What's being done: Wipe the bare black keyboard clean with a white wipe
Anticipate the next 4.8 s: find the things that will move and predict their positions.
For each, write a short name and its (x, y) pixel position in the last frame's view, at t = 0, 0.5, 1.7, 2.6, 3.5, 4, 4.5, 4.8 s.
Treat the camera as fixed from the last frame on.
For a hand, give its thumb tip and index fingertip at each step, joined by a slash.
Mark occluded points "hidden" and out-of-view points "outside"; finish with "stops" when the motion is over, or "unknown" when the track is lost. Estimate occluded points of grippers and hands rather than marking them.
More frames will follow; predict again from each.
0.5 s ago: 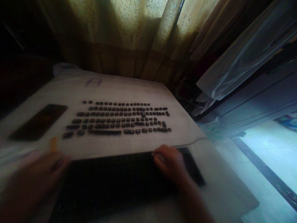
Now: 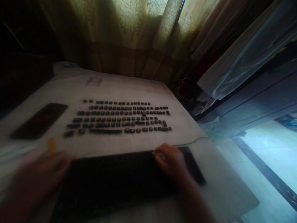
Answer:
small white wipe: (155, 153) (154, 153) (149, 154) (149, 153) (146, 154) (145, 155) (145, 154) (150, 152)
right hand: (157, 152)/(155, 155) (157, 152)/(154, 155) (152, 155)/(149, 157) (152, 153)/(150, 156) (148, 154)/(146, 157) (148, 155)/(145, 158) (147, 154)/(146, 157) (152, 152)/(149, 155)

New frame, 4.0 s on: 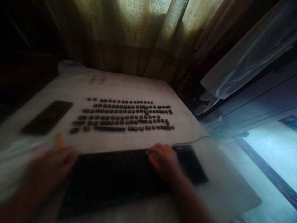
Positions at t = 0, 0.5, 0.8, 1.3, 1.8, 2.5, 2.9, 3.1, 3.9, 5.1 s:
bare black keyboard: (135, 178) (136, 179) (140, 177) (148, 178) (146, 178) (146, 179) (147, 179) (147, 179) (152, 179) (152, 178)
small white wipe: (148, 152) (148, 151) (154, 149) (153, 151) (151, 152) (151, 152) (151, 151) (151, 151) (151, 153) (156, 150)
left hand: (75, 152)/(70, 165) (76, 152)/(71, 165) (79, 154)/(74, 165) (89, 156)/(84, 168) (88, 157)/(82, 169) (88, 158)/(81, 169) (88, 158)/(81, 170) (88, 159)/(81, 171) (94, 161)/(85, 173) (94, 162)/(85, 174)

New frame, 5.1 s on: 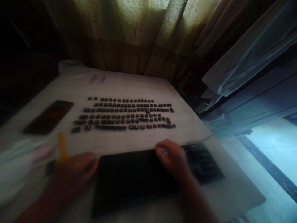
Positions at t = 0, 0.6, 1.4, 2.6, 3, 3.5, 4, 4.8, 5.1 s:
bare black keyboard: (154, 177) (154, 177) (155, 177) (157, 176) stops
small white wipe: (157, 148) (147, 152) (148, 152) (145, 154) (145, 154) (145, 154) (139, 156) stops
right hand: (157, 148)/(154, 151) (151, 153)/(149, 156) (151, 152)/(149, 154) (148, 153)/(146, 156) (149, 153)/(147, 156) (149, 153)/(147, 156) (143, 154)/(141, 158) (141, 154)/(141, 159) (141, 155)/(140, 159)

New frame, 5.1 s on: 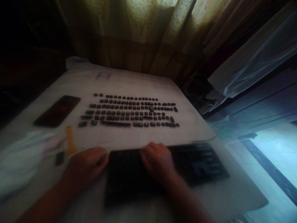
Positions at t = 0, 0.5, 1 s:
small white wipe: (142, 151) (142, 151) (148, 143)
right hand: (145, 151)/(143, 155) (145, 151)/(143, 154) (150, 145)/(146, 146)

